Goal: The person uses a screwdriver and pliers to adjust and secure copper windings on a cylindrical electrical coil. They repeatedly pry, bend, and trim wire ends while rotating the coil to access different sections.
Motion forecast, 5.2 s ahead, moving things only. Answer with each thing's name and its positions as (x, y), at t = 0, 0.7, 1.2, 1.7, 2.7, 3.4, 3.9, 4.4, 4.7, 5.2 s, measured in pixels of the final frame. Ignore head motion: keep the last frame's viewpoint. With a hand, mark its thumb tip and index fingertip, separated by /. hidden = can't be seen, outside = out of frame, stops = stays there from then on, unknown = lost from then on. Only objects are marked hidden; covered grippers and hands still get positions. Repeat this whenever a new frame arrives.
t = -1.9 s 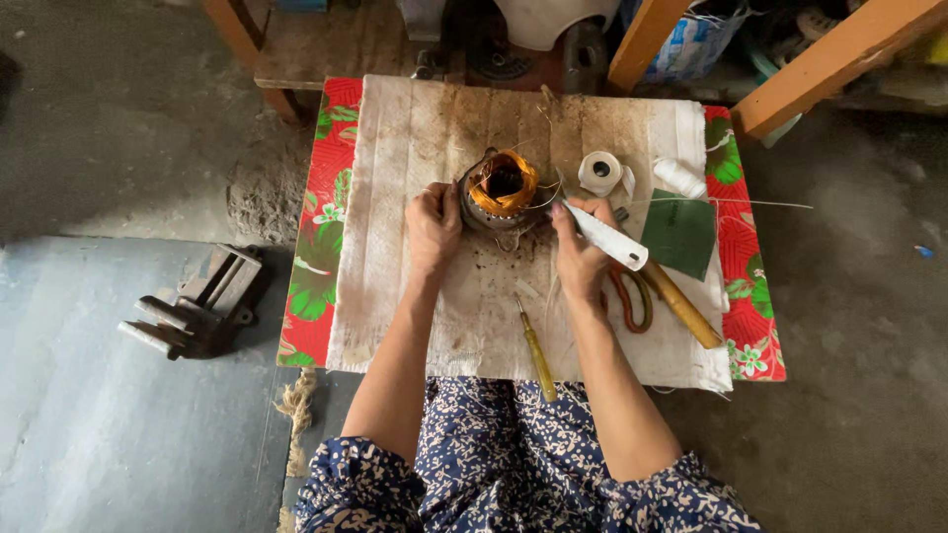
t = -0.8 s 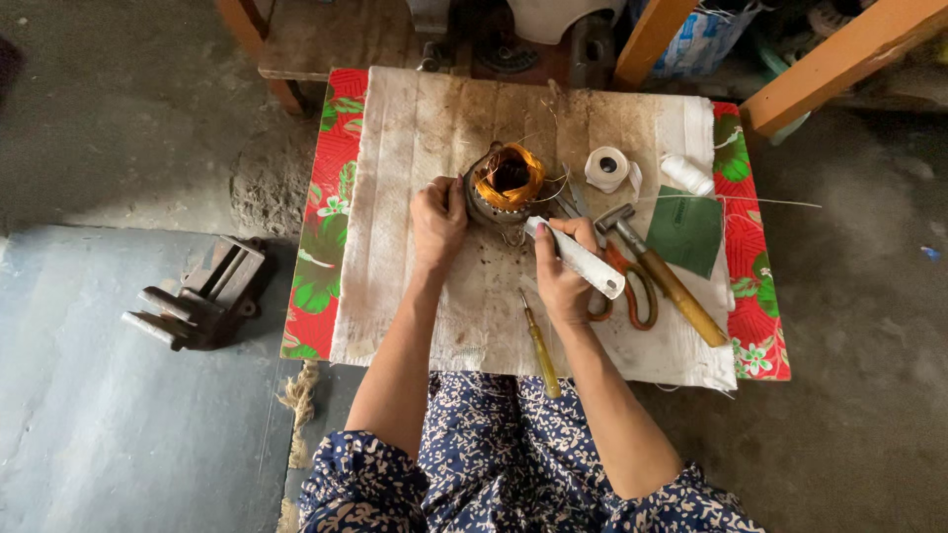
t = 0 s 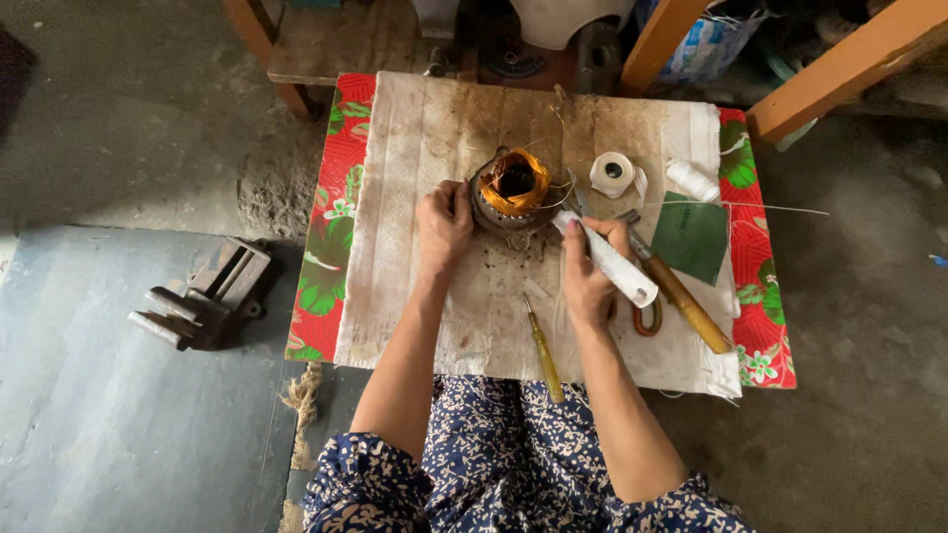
flat metal blade: (607, 259) (602, 235) (597, 243) (599, 259) (576, 277) (558, 278) (541, 267) (558, 251) (567, 245) (567, 250)
right hand: (569, 224)/(581, 229) (557, 220)/(566, 219) (552, 225)/(561, 226) (557, 229)/(565, 234) (539, 242)/(552, 246) (528, 249)/(534, 242) (525, 246)/(521, 241) (529, 241)/(532, 235) stops

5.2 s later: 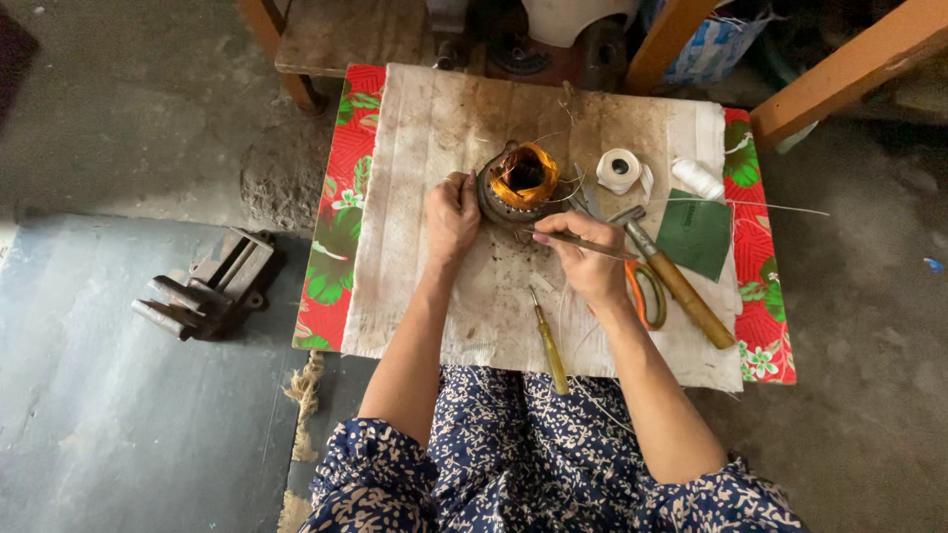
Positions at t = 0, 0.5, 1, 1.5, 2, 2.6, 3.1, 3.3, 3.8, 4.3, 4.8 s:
flat metal blade: (578, 243) (582, 237) (562, 255) (564, 245) (566, 237) (597, 225) (590, 229) (593, 225) (595, 230) (586, 228) (599, 220)

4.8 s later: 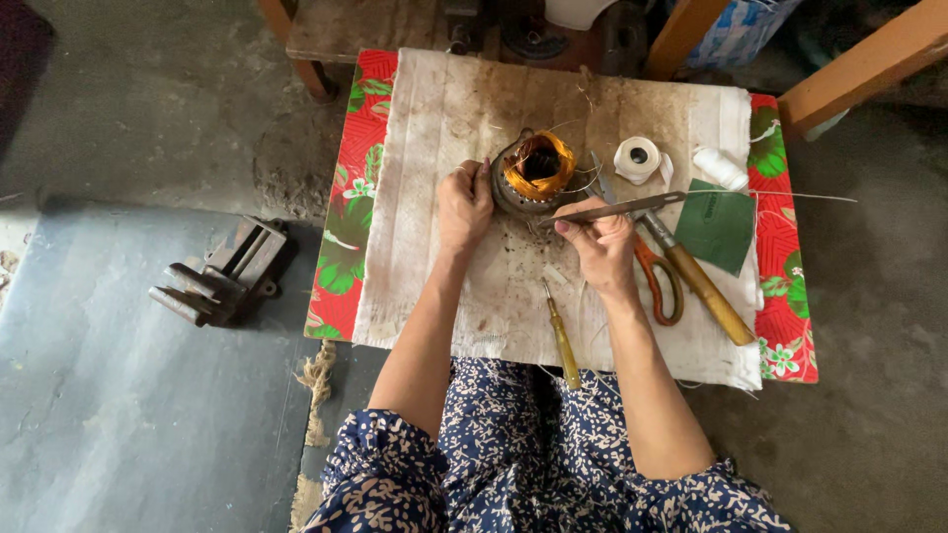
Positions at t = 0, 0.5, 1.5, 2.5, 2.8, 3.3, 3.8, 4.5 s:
flat metal blade: (615, 209) (601, 200) (622, 212) (616, 214) (596, 223) (598, 220) (605, 207) (616, 206)

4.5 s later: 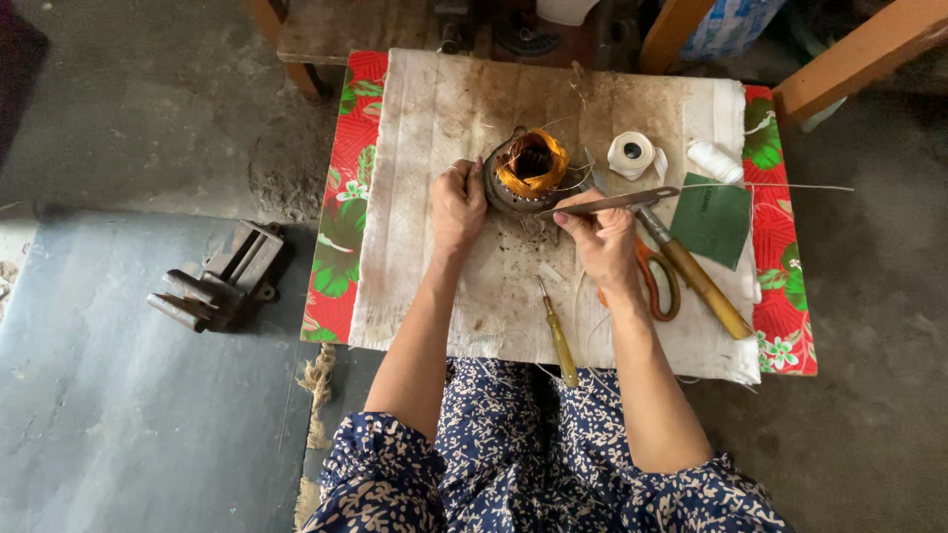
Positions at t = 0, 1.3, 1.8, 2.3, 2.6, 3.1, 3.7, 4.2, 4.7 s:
motor stator with copper windings: (526, 172) (526, 172) (527, 171) (524, 171) (522, 171) (526, 169) (528, 170) (520, 152) (531, 167)
flat metal blade: (610, 203) (599, 212) (655, 217) (589, 256) (574, 276) (678, 241) (675, 228) (657, 227) (631, 238)
left hand: (478, 161)/(478, 178) (479, 159)/(478, 179) (478, 160)/(479, 178) (470, 159)/(472, 170) (472, 156)/(474, 161) (480, 184)/(477, 164) (471, 197)/(479, 159) (467, 186)/(476, 173) (472, 194)/(479, 161)
right hand: (556, 215)/(561, 210) (552, 223)/(558, 225) (597, 214)/(599, 217) (591, 236)/(589, 218) (580, 257)/(573, 244) (630, 243)/(632, 241) (636, 243)/(643, 255) (638, 243)/(640, 243) (602, 205)/(621, 156)

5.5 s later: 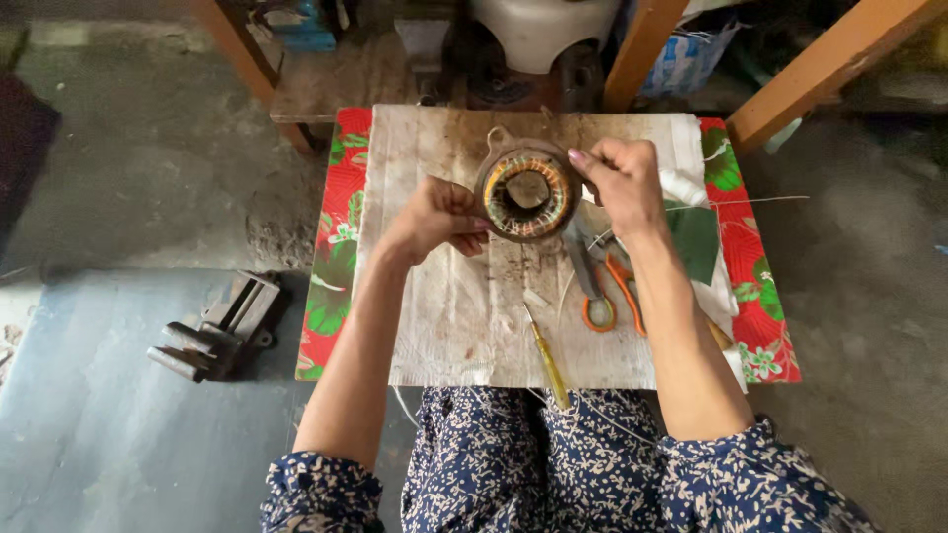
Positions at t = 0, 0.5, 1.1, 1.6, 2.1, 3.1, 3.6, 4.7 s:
motor stator with copper windings: (526, 190) (511, 175) (498, 205) (501, 206) (487, 209) (499, 206) stops
flat metal blade: (581, 261) (581, 261) (581, 261) (581, 261) (581, 261) (651, 217) (560, 253) (488, 268)
left hand: (488, 221)/(485, 222) (470, 201)/(477, 194) (463, 181)/(459, 163) (425, 195)/(426, 204) (445, 195)/(458, 218) (454, 211)/(466, 222) stops
right hand: (570, 149)/(583, 174) (561, 158)/(574, 165) (531, 259)/(524, 240) (589, 261)/(601, 255) (590, 262)/(603, 260) (609, 254)/(621, 245) (534, 253)/(538, 241) (483, 258)/(480, 246)

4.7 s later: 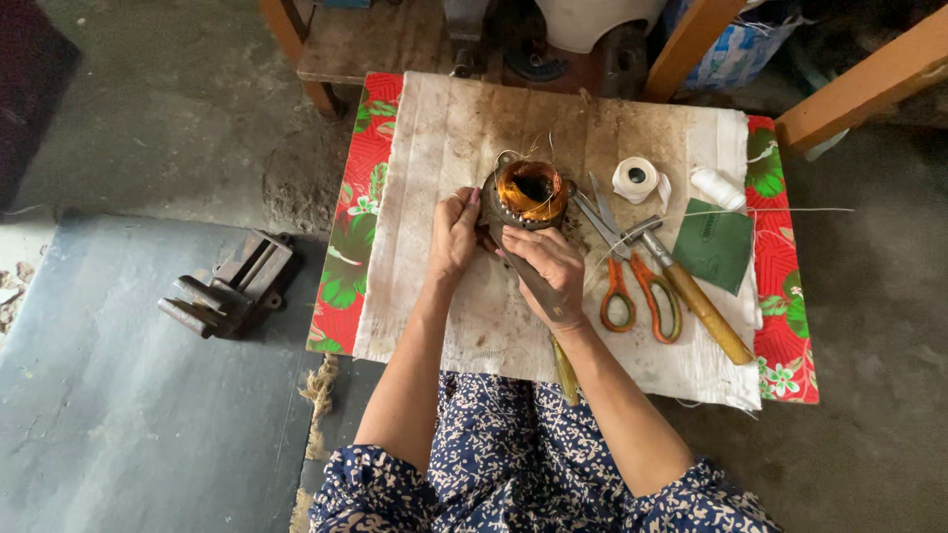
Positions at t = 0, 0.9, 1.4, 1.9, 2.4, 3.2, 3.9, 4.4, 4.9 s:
flat metal blade: (529, 275) (551, 296) (537, 291) (547, 294) (543, 290) (549, 266) (522, 259) (548, 273) (558, 273)
right hand: (508, 249)/(506, 236) (538, 261)/(536, 247) (521, 266)/(519, 245) (529, 266)/(528, 250) (527, 262)/(524, 249) (534, 249)/(534, 236) (514, 243)/(504, 230) (533, 253)/(525, 244) (542, 249)/(531, 243)

